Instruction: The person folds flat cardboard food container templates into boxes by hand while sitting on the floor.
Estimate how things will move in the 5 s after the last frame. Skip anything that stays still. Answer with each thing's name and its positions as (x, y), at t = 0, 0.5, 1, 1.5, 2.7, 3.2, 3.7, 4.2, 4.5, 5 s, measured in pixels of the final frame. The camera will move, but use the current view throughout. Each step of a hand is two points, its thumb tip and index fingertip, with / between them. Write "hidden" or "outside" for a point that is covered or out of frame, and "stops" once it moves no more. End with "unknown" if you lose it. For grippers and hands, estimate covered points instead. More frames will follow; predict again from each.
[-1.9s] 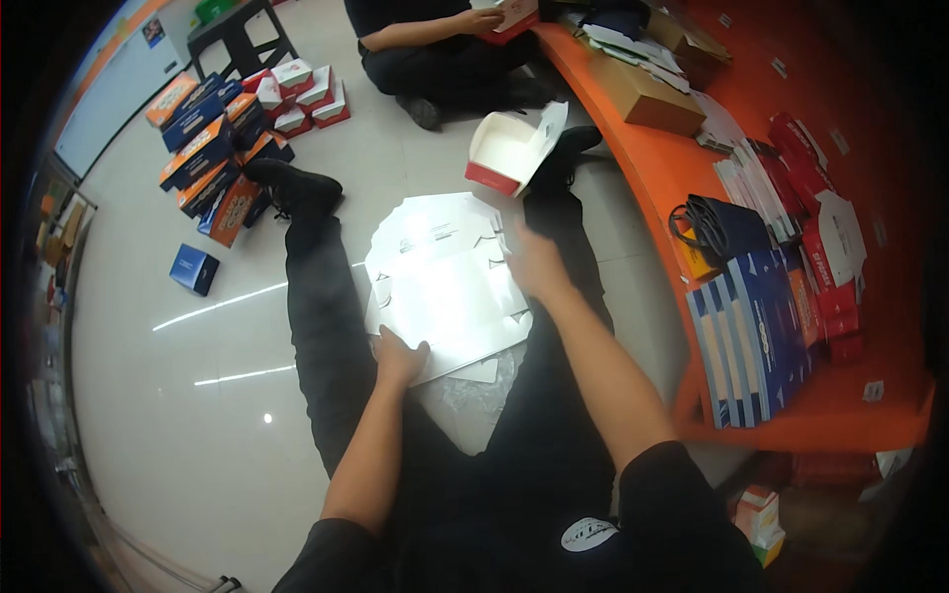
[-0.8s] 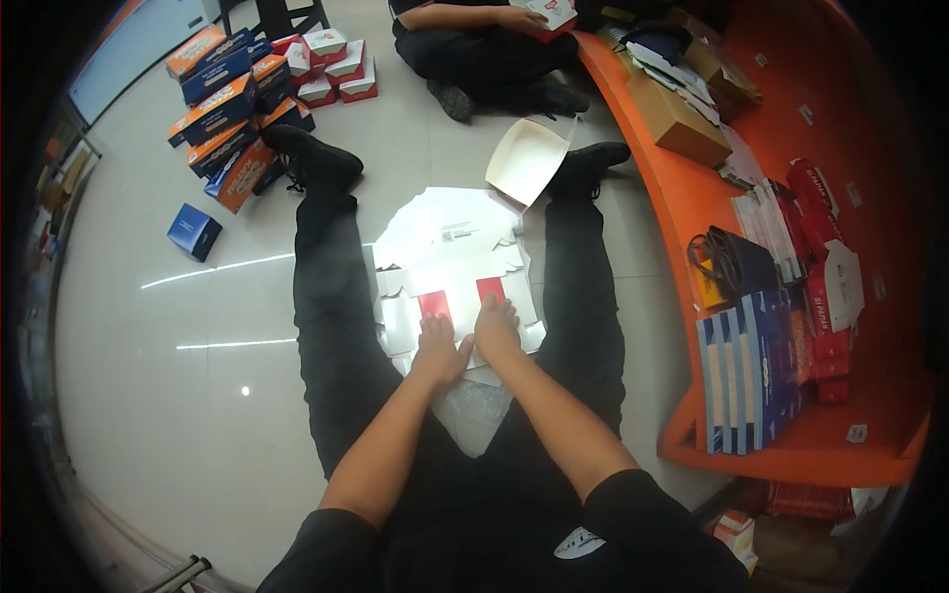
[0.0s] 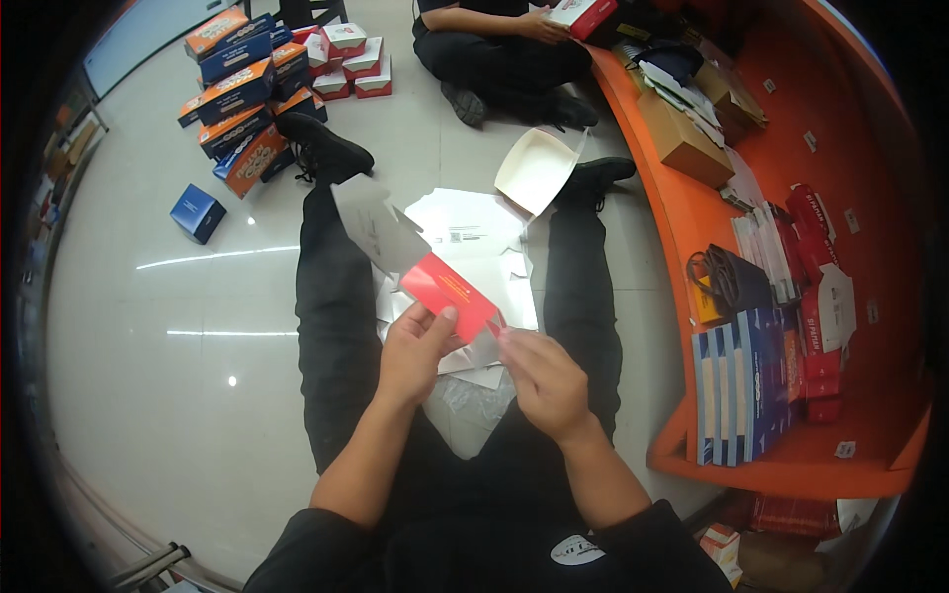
red and white cardboard box template: (430, 279) (450, 302) (436, 284) (433, 287) (427, 281) (473, 309) (319, 362) (102, 345) (313, 384) (334, 407)
left hand: (445, 302)/(454, 290) (488, 349)/(491, 324) (508, 342)/(512, 325) (506, 334)/(508, 311) (518, 349)/(519, 329) (535, 416)/(541, 344) (359, 407)/(375, 383) (129, 333)/(130, 317) (369, 421)/(371, 409) (384, 448)/(391, 443)
right hand: (506, 359)/(503, 333) (497, 357)/(498, 335) (520, 351)/(519, 348) (524, 344)/(519, 331) (531, 347)/(528, 341) (566, 324)/(565, 298) (543, 305)/(528, 283) (487, 354)/(477, 331) (457, 394)/(455, 333) (445, 450)/(444, 435)

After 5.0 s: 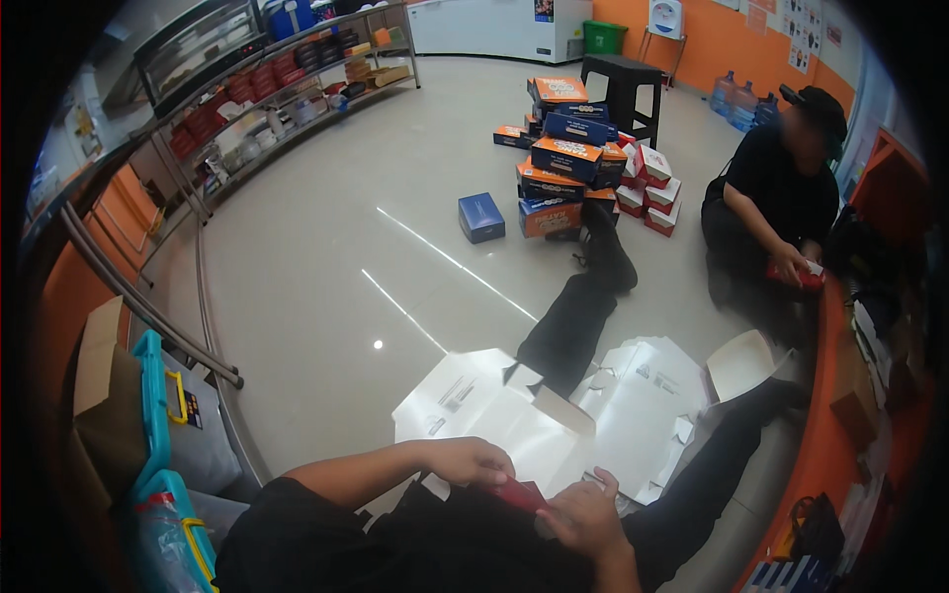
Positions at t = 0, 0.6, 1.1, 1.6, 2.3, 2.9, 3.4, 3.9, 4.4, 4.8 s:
red and white cardboard box template: (497, 423) (511, 424) (518, 434) (512, 433) (526, 422) (530, 426) (572, 425) (586, 439) (627, 450) (619, 465)
left hand: (500, 476)/(505, 478) (516, 479)/(523, 476) (516, 486)/(537, 464) (518, 495)/(542, 464) (495, 473)/(503, 462) (487, 477)/(511, 461) (517, 480)/(538, 449) (524, 472)/(537, 442) (589, 475)/(620, 428) (580, 490)/(602, 463)
right hand: (541, 510)/(551, 500) (546, 507)/(546, 500) (539, 510)/(538, 499) (539, 516)/(530, 510) (520, 497)/(515, 494) (516, 497)/(514, 493) (525, 497)/(551, 477) (676, 472)/(673, 445) (647, 488)/(663, 473) (634, 508)/(644, 472)

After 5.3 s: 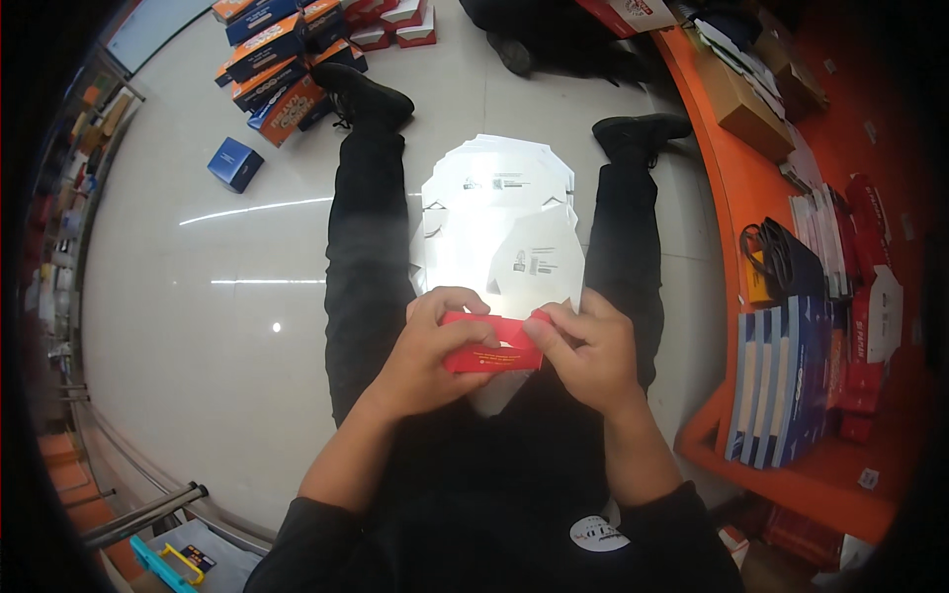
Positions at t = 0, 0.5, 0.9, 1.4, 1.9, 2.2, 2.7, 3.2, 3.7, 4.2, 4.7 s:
red and white cardboard box template: (504, 308) (506, 311) (524, 299) (569, 86) stops
red and white cardboard box template: (489, 215) (489, 215) (489, 215) (499, 239) (499, 241) (498, 240) (468, 221) (442, 225) (434, 222) (438, 232) (533, 281)
left hand: (488, 371)/(491, 339) (488, 371)/(501, 340) (507, 352)/(520, 301) (465, 285)/(423, 258) (493, 290)/(473, 255) (501, 285)/(476, 257) (467, 232)/(481, 224) (429, 240)/(438, 205) (472, 267)/(485, 241) (498, 292)/(501, 264) (485, 414)/(528, 357)
right hand: (529, 323)/(538, 306) (527, 332)/(528, 317) (544, 341)/(543, 285) (550, 268)/(571, 250) (538, 265)/(546, 244) (553, 253)/(551, 248) (544, 299)/(559, 261) (547, 321)/(549, 307) (526, 323)/(517, 306) (526, 332)/(523, 316) (654, 223)/(614, 217)

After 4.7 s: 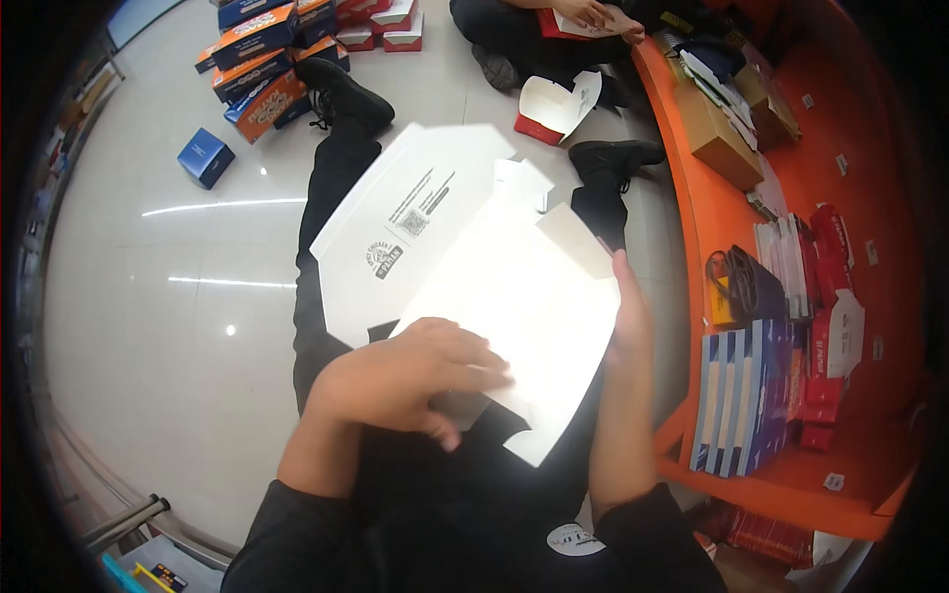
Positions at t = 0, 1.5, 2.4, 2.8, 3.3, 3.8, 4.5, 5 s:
red and white cardboard box template: (512, 304) (483, 272) (502, 262) (515, 253) (533, 246) (547, 266) (513, 289) (502, 295)
left hand: (465, 435)/(507, 379) (476, 333)/(478, 319) (475, 312)/(495, 279) (497, 332)/(523, 287) (455, 307)/(451, 258) (472, 305)/(444, 256) (489, 349)/(489, 312) (485, 356)/(487, 326)
right hand: (628, 249)/(587, 241) (523, 339)/(523, 337) (529, 323)/(531, 308) (523, 317)/(538, 285) (647, 265)/(626, 234) (619, 278)/(610, 271) (535, 309)/(556, 299) (521, 321)/(533, 302)

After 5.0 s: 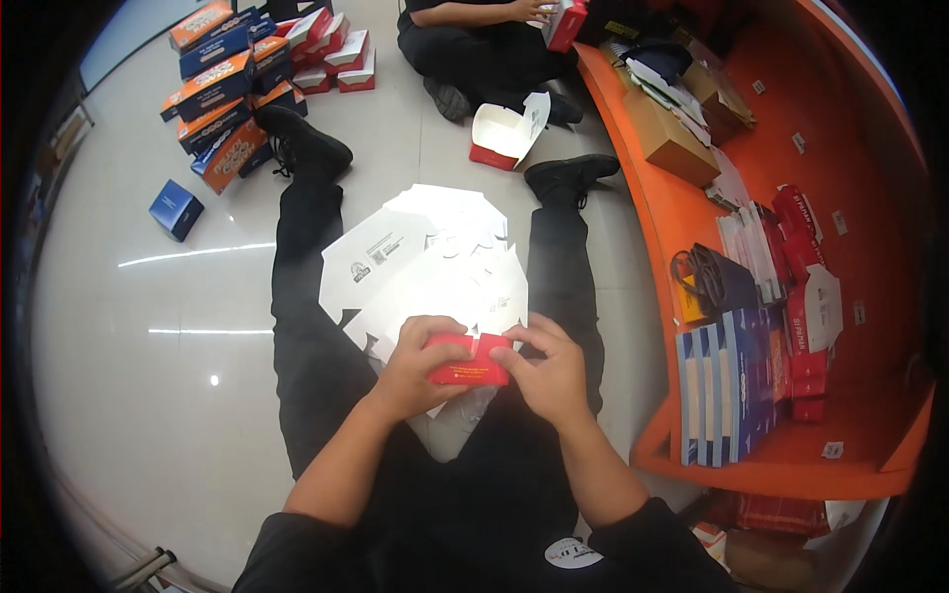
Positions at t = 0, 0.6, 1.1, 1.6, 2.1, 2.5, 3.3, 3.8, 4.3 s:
red and white cardboard box template: (474, 323) (479, 313) (487, 274) (452, 106) (414, 137) stops
red and white cardboard box template: (397, 285) (397, 285) (397, 285) (421, 297) (428, 283) (421, 284) (424, 288) (459, 323) (429, 315)
left hand: (467, 382)/(464, 353) (478, 376)/(474, 342) (465, 357)/(410, 274) (433, 353)/(414, 338) (421, 331)/(414, 304) (417, 331)/(409, 317) (430, 313)/(439, 289) (450, 337)/(453, 298) (450, 339)/(444, 291)
right hand: (497, 345)/(507, 326) (507, 341)/(508, 305) (520, 292)/(522, 282) (483, 291)/(491, 264) (493, 299)/(493, 282) (455, 317)/(454, 310) (506, 393)/(517, 352) (495, 406)/(482, 392) (493, 386)/(483, 368)

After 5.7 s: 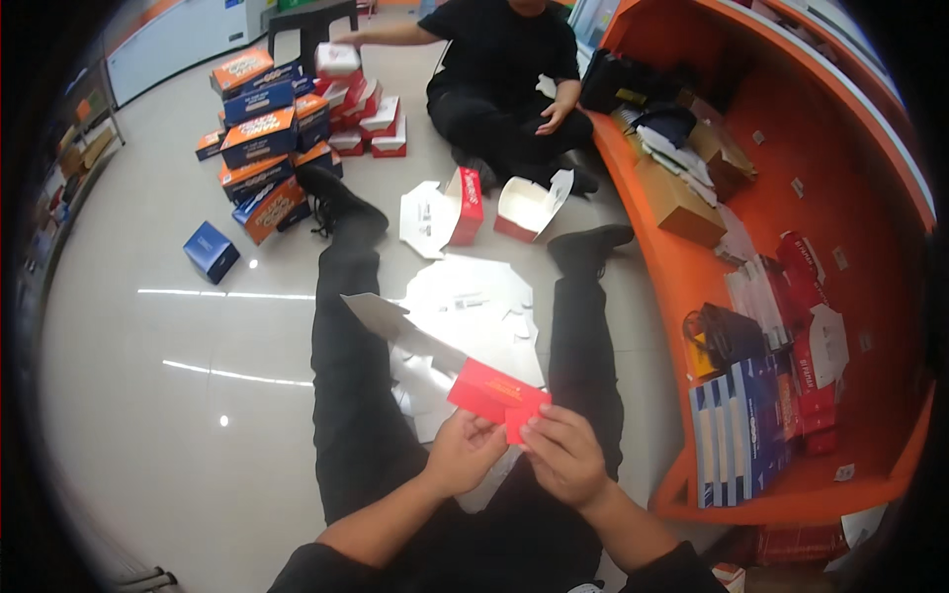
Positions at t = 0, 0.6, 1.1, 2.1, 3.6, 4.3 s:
red and white cardboard box template: (467, 374) (477, 374) (542, 390) (525, 420) (543, 394) (543, 390)
left hand: (510, 429)/(512, 396) (518, 433)/(525, 408) (509, 496)/(545, 466) (538, 455)/(544, 449) (523, 443)/(530, 441) (511, 440)/(535, 421)
right hand: (524, 443)/(525, 425) (521, 436)/(522, 418) (624, 376)/(600, 380) (567, 463)/(573, 456) (552, 456)/(551, 450) (554, 441)/(552, 433)

